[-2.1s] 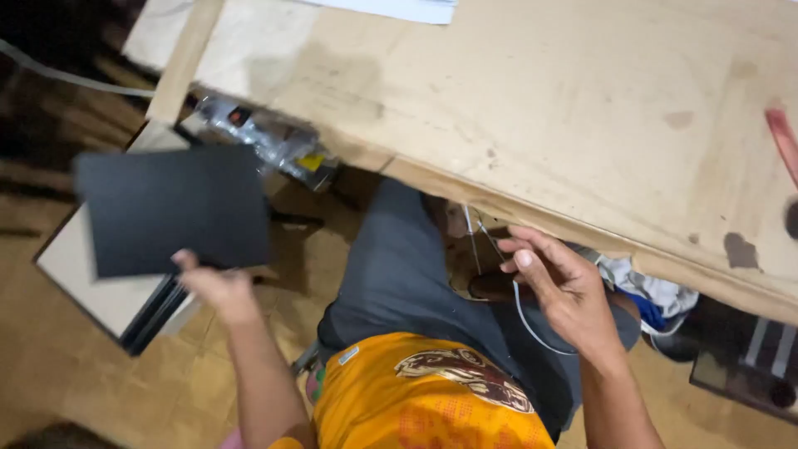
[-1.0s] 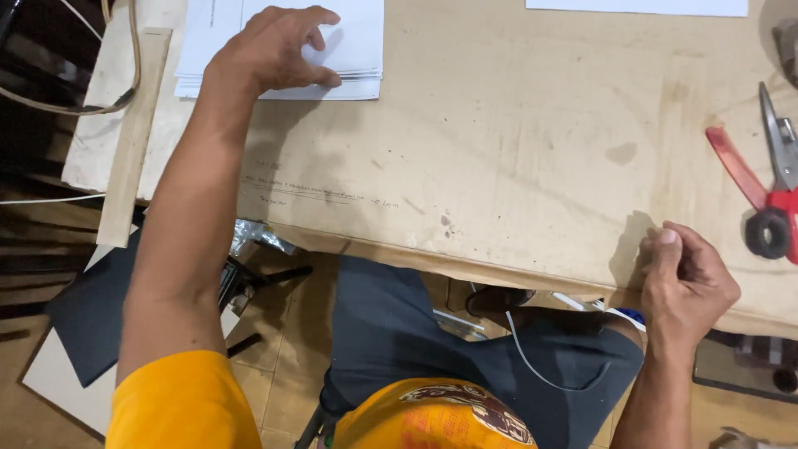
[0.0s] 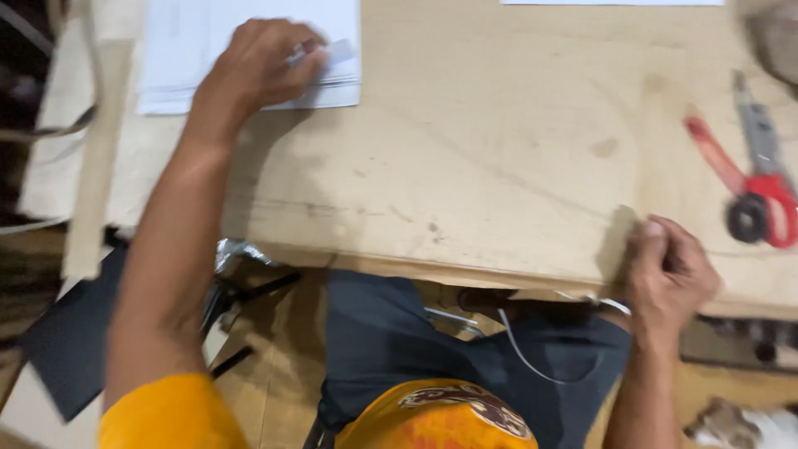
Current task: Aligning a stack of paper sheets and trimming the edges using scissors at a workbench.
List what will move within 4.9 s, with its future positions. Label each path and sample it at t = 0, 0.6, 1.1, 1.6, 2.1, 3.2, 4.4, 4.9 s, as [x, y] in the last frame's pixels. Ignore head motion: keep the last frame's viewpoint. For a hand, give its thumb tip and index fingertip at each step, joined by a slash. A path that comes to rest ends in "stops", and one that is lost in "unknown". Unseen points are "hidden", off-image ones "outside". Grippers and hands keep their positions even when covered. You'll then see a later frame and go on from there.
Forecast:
bundle of printed pages: [249, 35] [508, 161] [568, 202] [541, 203] [543, 212] [481, 187] stops
folded blank white sheet: hidden hidden hidden hidden outside [692, 380] [545, 307] [553, 268]
left hand: [319, 56]/[317, 47] [576, 263]/[568, 228] [511, 260]/[505, 236] [475, 279]/[467, 236] [478, 282]/[471, 243] [601, 394]/[599, 307] [499, 315]/[519, 281] [595, 393]/[555, 306]
right hand: [658, 229]/[650, 222] [676, 243]/[670, 233] outside/[790, 352] outside outside outside/[712, 446] [601, 352]/[612, 305] [526, 400]/[606, 333]

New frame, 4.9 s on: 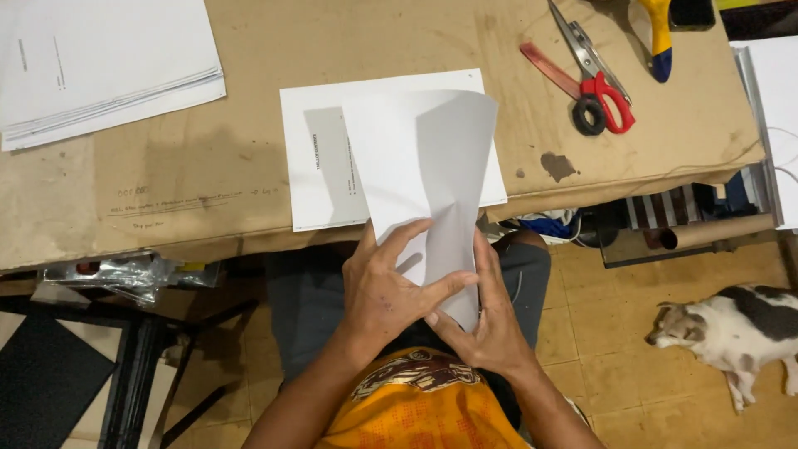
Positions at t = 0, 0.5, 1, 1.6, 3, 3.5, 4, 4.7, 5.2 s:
folded blank white sheet: [418, 187] [414, 212] [442, 176] [442, 175] [369, 123] [354, 134] [387, 156] [347, 108] [379, 223]
folded blank white sheet: hidden hidden hidden hidden [543, 172] [622, 167] [595, 96] [442, 156] [447, 158]
left hand: [474, 281]/[429, 220] [377, 253]/[381, 227] [463, 298]/[442, 226] [463, 302]/[450, 235] [242, 102]/[244, 121] [205, 35]/[221, 51] [294, 92]/[313, 106] [379, 154]/[374, 143] [391, 146]/[330, 82]
right hand: [430, 312]/[479, 231] [484, 276]/[470, 248] [461, 323]/[493, 222] [460, 325]/[497, 226] [584, 221]/[574, 206] [659, 228]/[649, 257] [652, 112]/[667, 137] [494, 150]/[494, 145] [496, 151]/[503, 164]

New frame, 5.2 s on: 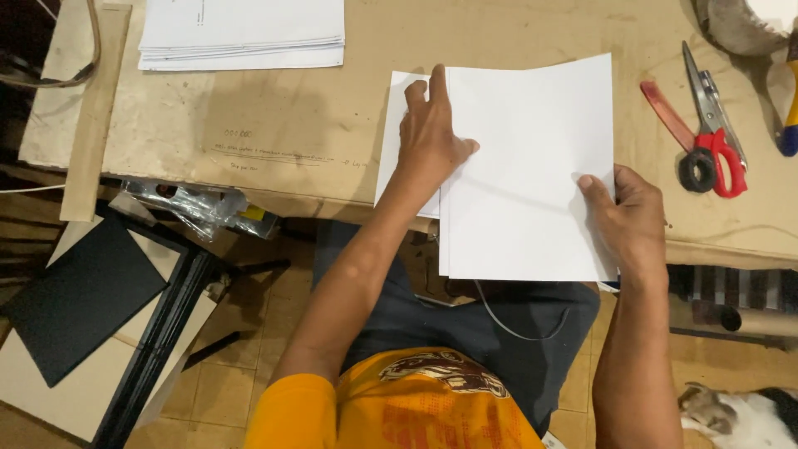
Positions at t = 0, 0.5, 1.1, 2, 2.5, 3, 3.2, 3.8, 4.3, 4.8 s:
folded blank white sheet: [444, 218] [447, 229] [487, 206] hidden hidden hidden hidden hidden hidden hidden
folded blank white sheet: [531, 172] [527, 167] [515, 115] [491, 136] [497, 133] [495, 132] [495, 136] [495, 139] [492, 133] [498, 125]
left hand: [477, 147]/[437, 70] [472, 134]/[470, 130] [413, 164]/[399, 150] [365, 197]/[365, 177] [372, 193]/[380, 172] [372, 194]/[378, 170] [368, 198]/[374, 174] [363, 201]/[372, 174] [375, 209]/[371, 201] [379, 200]/[375, 194]
right hand: [585, 177]/[589, 192] [592, 262]/[575, 291] [602, 168]/[613, 153] [636, 222]/[636, 208] [619, 225]/[623, 200] [614, 227]/[621, 203] [611, 228]/[618, 211] [609, 232]/[620, 213] [586, 241]/[605, 231] [591, 231]/[613, 220]

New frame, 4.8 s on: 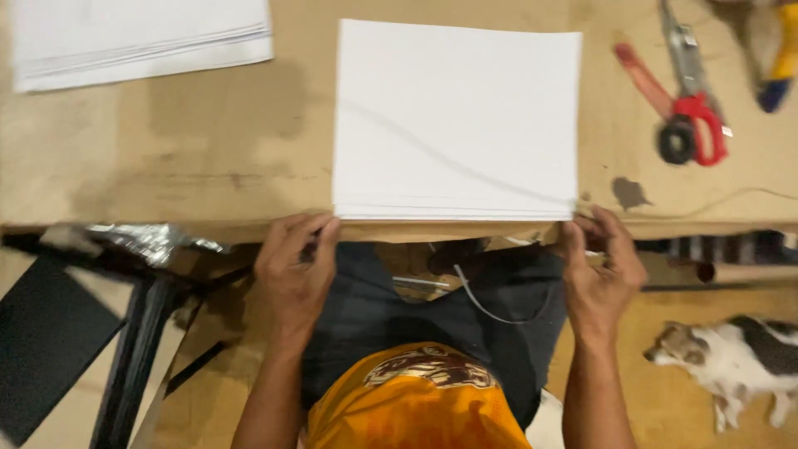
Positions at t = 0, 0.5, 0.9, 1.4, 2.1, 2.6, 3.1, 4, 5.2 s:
left hand: [334, 222]/[329, 215] [329, 221]/[333, 202] [329, 224]/[333, 207] [324, 228]/[327, 210] [329, 218]/[331, 196] [331, 215]/[333, 195] [326, 221]/[327, 198] [325, 222]/[328, 203] [327, 227]/[329, 209]
right hand: [569, 222]/[591, 208] [587, 221]/[600, 202] [587, 223]/[599, 206] [583, 223]/[593, 210] [596, 214]/[611, 193] [593, 212]/[605, 187] [591, 211]/[601, 194] [592, 216]/[604, 198] [587, 220]/[598, 206]

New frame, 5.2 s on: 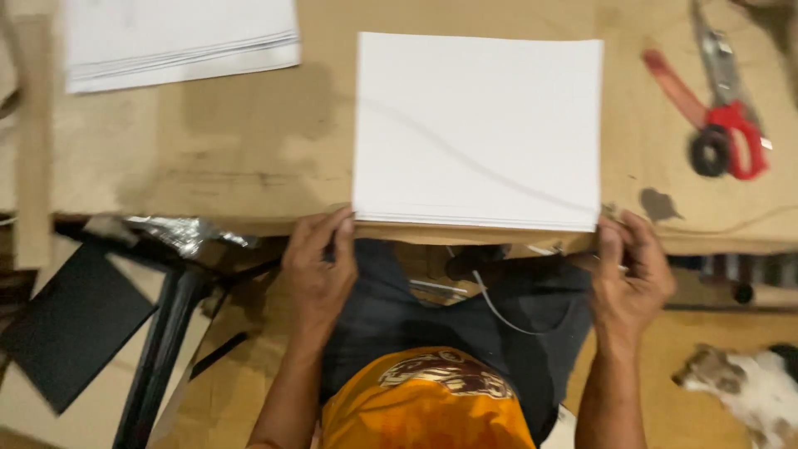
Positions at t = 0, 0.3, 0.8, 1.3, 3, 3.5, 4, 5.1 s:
glue brush with yellow and blue handle: outside outside outside outside outside hidden hidden [614, 247]
left hand: [346, 223]/[349, 206] [345, 226]/[348, 208] [343, 225]/[348, 211] [354, 227]/[355, 216] [485, 194]/[480, 150] [490, 196]/[481, 142] [487, 201]/[478, 144] [475, 199]/[483, 146]
right hand: [611, 230]/[624, 215] [610, 231]/[622, 215] [614, 234]/[627, 220] [599, 236]/[622, 220] outside unknown

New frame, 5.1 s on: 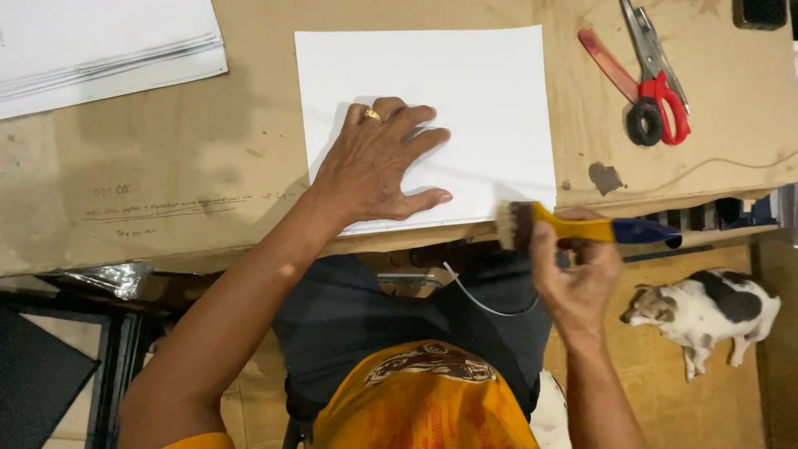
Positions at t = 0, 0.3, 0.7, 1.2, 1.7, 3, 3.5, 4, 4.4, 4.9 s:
glue brush with yellow and blue handle: [580, 228] [610, 250] [588, 222] [503, 249] [456, 285] [405, 305] [356, 308] [371, 298] [586, 239] [624, 258]
left hand: [443, 199]/[443, 143] [444, 195]/[443, 136] [441, 180]/[444, 134] [434, 180]/[445, 140] [433, 191]/[448, 141] [434, 195]/[445, 146] [435, 195]/[445, 143] [433, 197]/[448, 142] [431, 191]/[446, 141] [425, 186]/[437, 142]
right hand: [541, 227]/[559, 215] [567, 240]/[586, 231] [551, 219]/[559, 212] [481, 250]/[491, 236] [423, 279]/[427, 261] [390, 299]/[391, 283] [353, 292]/[348, 266] [355, 290]/[353, 271] [583, 236]/[566, 225] [585, 244]/[592, 235]

